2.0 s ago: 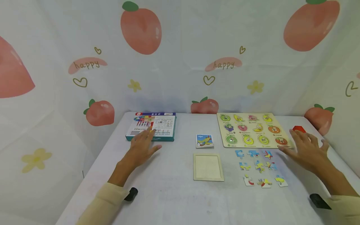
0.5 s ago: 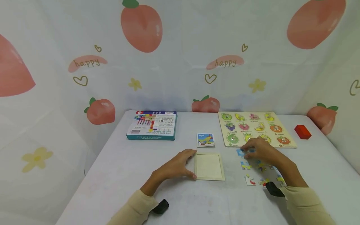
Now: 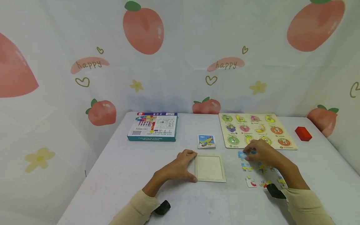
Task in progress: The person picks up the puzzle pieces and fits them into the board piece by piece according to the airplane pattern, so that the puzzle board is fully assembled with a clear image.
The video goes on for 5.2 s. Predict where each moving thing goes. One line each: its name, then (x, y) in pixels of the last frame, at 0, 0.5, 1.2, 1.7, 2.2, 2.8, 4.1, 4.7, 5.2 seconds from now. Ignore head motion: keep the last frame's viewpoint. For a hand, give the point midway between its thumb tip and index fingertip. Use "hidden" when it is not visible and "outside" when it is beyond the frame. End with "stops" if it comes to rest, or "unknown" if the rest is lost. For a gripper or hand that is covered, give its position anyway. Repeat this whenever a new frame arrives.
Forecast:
blue corner puzzle piece with cloud: (242, 155) (241, 155) (231, 154) (212, 157) (203, 160) stops
right hand: (243, 157) (241, 157) (231, 157) (214, 159) (204, 162) (201, 162) (202, 161) (219, 159) (240, 157)

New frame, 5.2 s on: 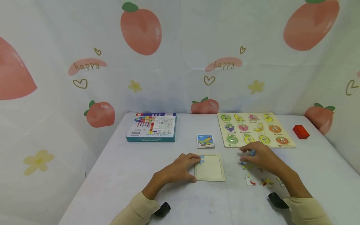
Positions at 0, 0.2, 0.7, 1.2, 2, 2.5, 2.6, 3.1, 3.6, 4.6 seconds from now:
blue sky edge puzzle piece: (253, 153) (253, 153) (253, 153) (254, 153) (247, 154) (232, 157) (229, 157) (215, 158) (209, 159) (207, 158)
right hand: (239, 156) (246, 154) (256, 154) (255, 156) (247, 157) (233, 159) (229, 160) (216, 160) (210, 162) (208, 162)

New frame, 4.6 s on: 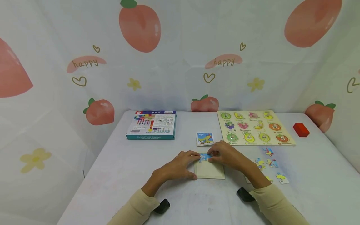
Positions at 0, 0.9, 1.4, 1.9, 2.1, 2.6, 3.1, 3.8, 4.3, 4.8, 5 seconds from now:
right hand: (207, 160) (208, 159) (209, 158) (224, 154) (233, 155) (257, 154) (271, 154) stops

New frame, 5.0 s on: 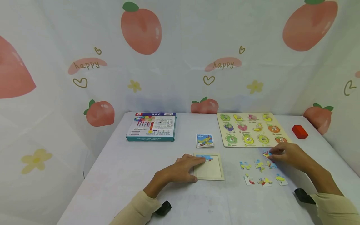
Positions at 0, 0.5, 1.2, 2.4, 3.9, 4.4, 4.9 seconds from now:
puzzle piece with red airplane tail: (267, 155) (260, 153) (238, 154) (215, 159) stops
right hand: (269, 157) (261, 154) (238, 154) (216, 161) stops

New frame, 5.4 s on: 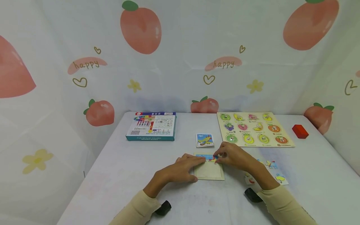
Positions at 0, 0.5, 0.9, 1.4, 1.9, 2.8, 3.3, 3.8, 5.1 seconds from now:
blue and yellow wingtip puzzle piece: hidden hidden hidden hidden (244, 165) (245, 165) (245, 165) (241, 164) (204, 166)
left hand: (201, 171) (210, 171) (211, 171) (211, 172) (211, 172) (210, 171) (202, 170) (197, 170) (197, 169)
right hand: (214, 161) (214, 161) (213, 160) (225, 161) (241, 166) (245, 170) (244, 170) (241, 168) (205, 168)

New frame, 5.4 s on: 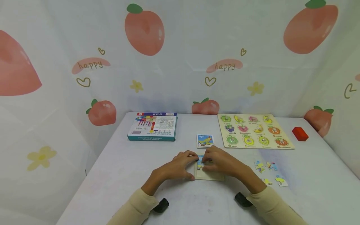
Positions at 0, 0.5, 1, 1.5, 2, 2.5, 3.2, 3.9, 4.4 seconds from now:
right hand: (202, 168) (201, 169) (201, 168) (202, 168) (201, 168) (201, 168) (201, 168) (221, 167) (240, 171)

